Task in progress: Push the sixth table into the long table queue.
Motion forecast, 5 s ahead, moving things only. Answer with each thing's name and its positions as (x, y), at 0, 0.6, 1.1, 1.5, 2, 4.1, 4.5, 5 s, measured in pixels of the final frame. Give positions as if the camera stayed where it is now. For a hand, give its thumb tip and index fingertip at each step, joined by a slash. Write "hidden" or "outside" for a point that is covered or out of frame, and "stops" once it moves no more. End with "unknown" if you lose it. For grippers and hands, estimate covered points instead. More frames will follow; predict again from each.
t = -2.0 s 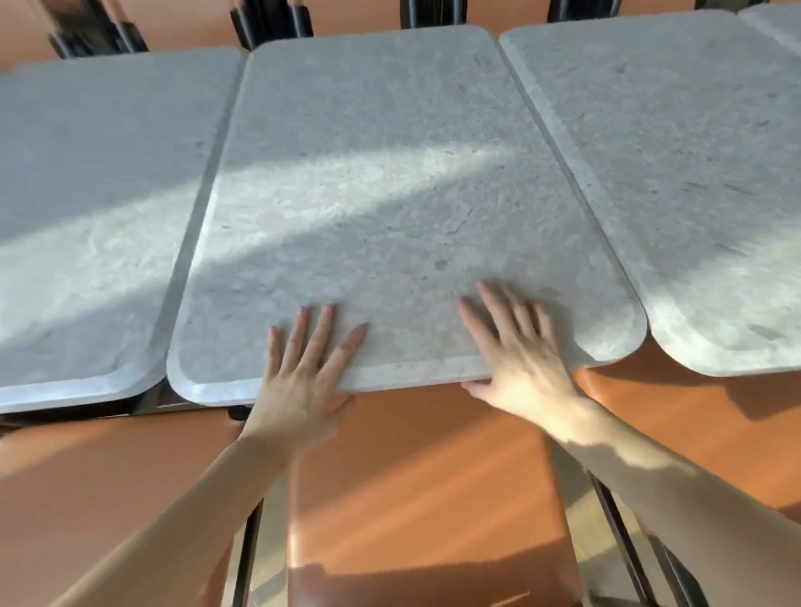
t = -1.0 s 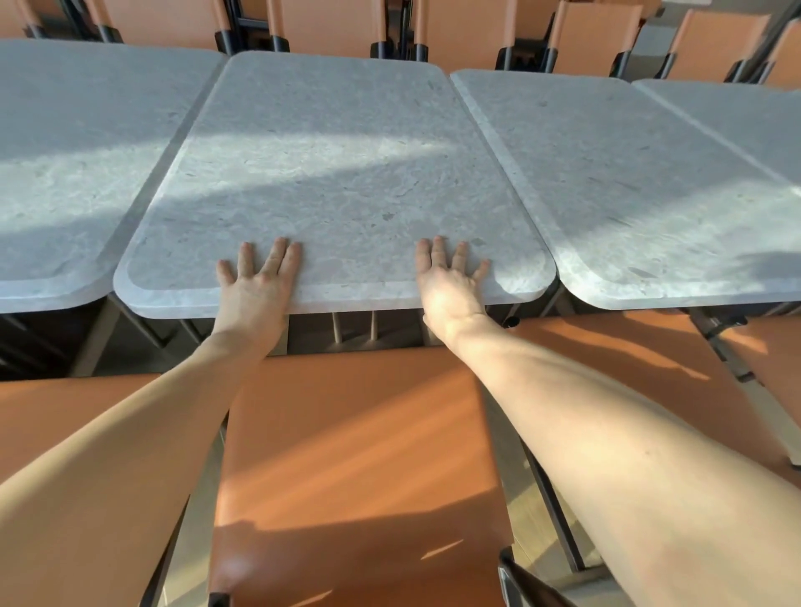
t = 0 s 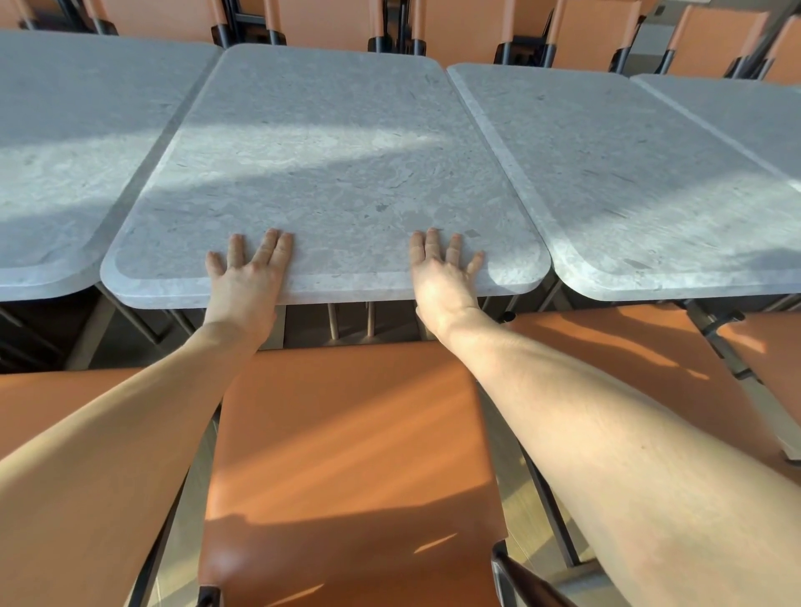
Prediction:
gray marble-top table: (328, 169) (327, 169) (326, 170) (331, 170) (342, 153) stops
orange leather chair: (353, 476) (353, 476) (353, 476) (353, 476) (353, 476) (351, 518) (363, 497) (371, 513)
left hand: (247, 298)/(278, 230) (242, 303)/(274, 235) (242, 309)/(274, 239) (245, 314)/(272, 242) (253, 330)/(285, 258) unknown
right hand: (438, 298)/(424, 231) (443, 297)/(424, 231) (445, 302)/(426, 233) (457, 306)/(425, 237) (443, 315)/(438, 267) outside unknown

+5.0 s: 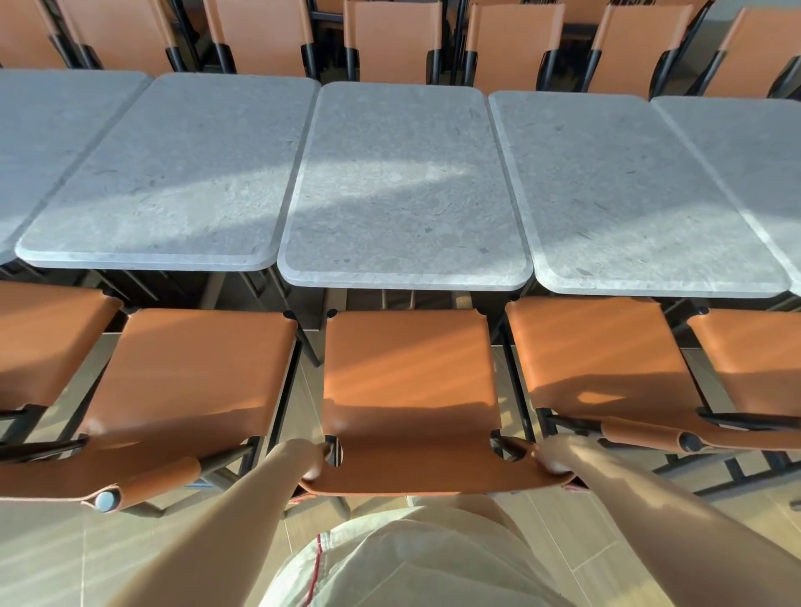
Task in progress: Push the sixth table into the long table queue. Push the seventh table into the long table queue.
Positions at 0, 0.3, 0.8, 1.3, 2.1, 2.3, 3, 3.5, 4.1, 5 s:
left hand: (319, 476)/(332, 442) (313, 488)/(336, 448) (339, 438)/(330, 435) (379, 379)/(382, 371) (414, 466)/(396, 392) (376, 574)/(360, 464) unknown

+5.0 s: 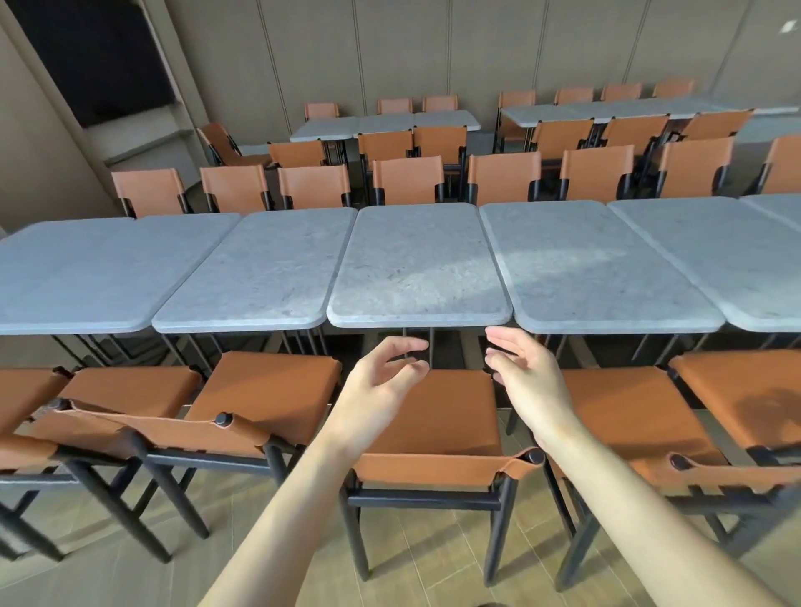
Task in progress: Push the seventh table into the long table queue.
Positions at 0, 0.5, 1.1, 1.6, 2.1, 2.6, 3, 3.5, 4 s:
left hand: (420, 360)/(431, 346) (373, 402)/(386, 384) (450, 295)/(457, 286) (419, 328)/(422, 312) (419, 323)/(419, 290) (397, 332)/(411, 299) (398, 323)/(406, 297) stops
right hand: (491, 356)/(484, 328) (468, 398)/(460, 361) (499, 303)/(490, 287) (461, 310)/(454, 293) (445, 336)/(448, 302) (463, 325)/(455, 300) stops

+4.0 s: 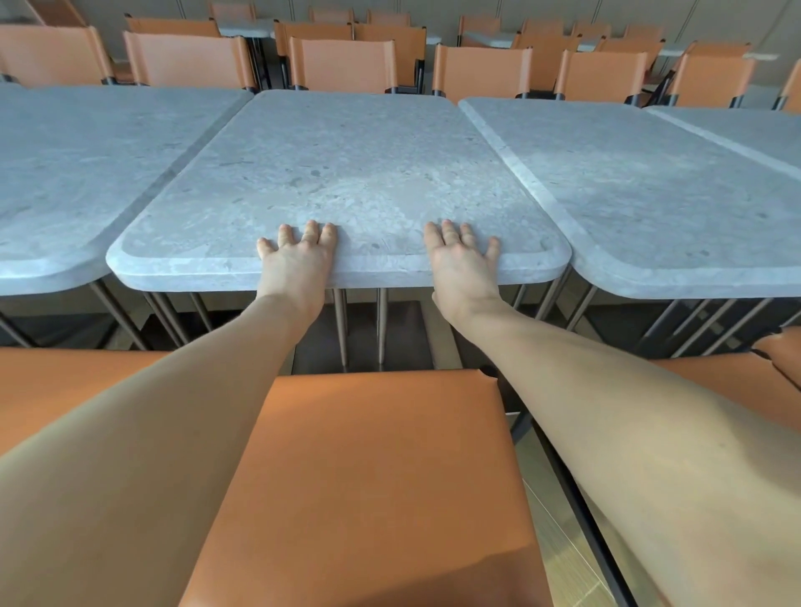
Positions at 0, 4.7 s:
gray marble-top table: (348, 179) outside
left hand: (299, 282)/(321, 218) (41, 568)/(131, 427)
right hand: (459, 287)/(436, 217) (626, 563)/(597, 438)

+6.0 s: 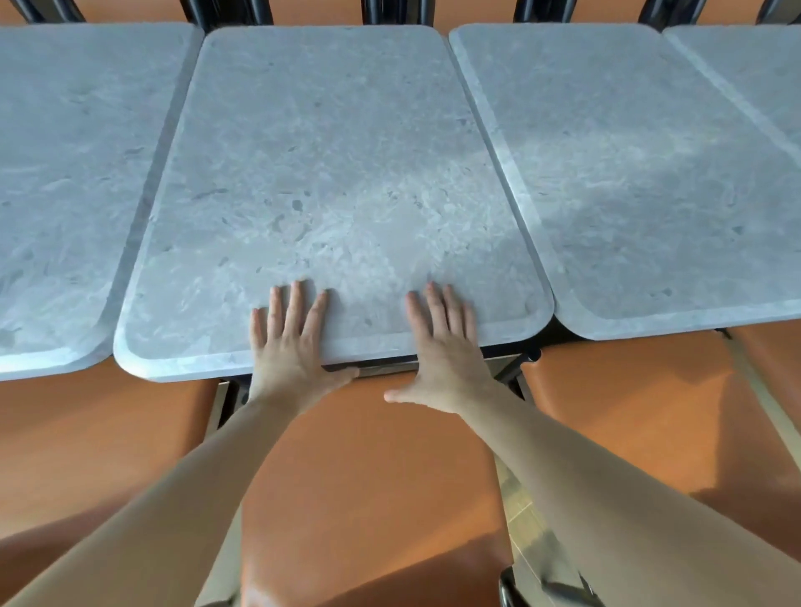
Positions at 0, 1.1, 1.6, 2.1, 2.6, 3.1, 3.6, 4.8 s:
gray marble-top table: (638, 169) (638, 169) (638, 169) (638, 169) (638, 169) (645, 193) (640, 196) (648, 166)
gray marble-top table: (332, 188) (339, 224) (333, 233) (340, 220) (326, 190) stops
left hand: (355, 369)/(320, 287) (297, 362)/(314, 292) (291, 371)/(312, 305) (318, 394)/(312, 318) (388, 313)/(395, 287) (492, 280)/(504, 248) (492, 278)/(502, 246) (465, 271)/(464, 256)
right hand: (382, 394)/(411, 295) (437, 345)/(426, 276) (437, 356)/(428, 289) (439, 358)/(429, 289) (431, 332)/(436, 303) (573, 306)/(629, 318) (586, 306)/(636, 327) (486, 297)/(514, 267)

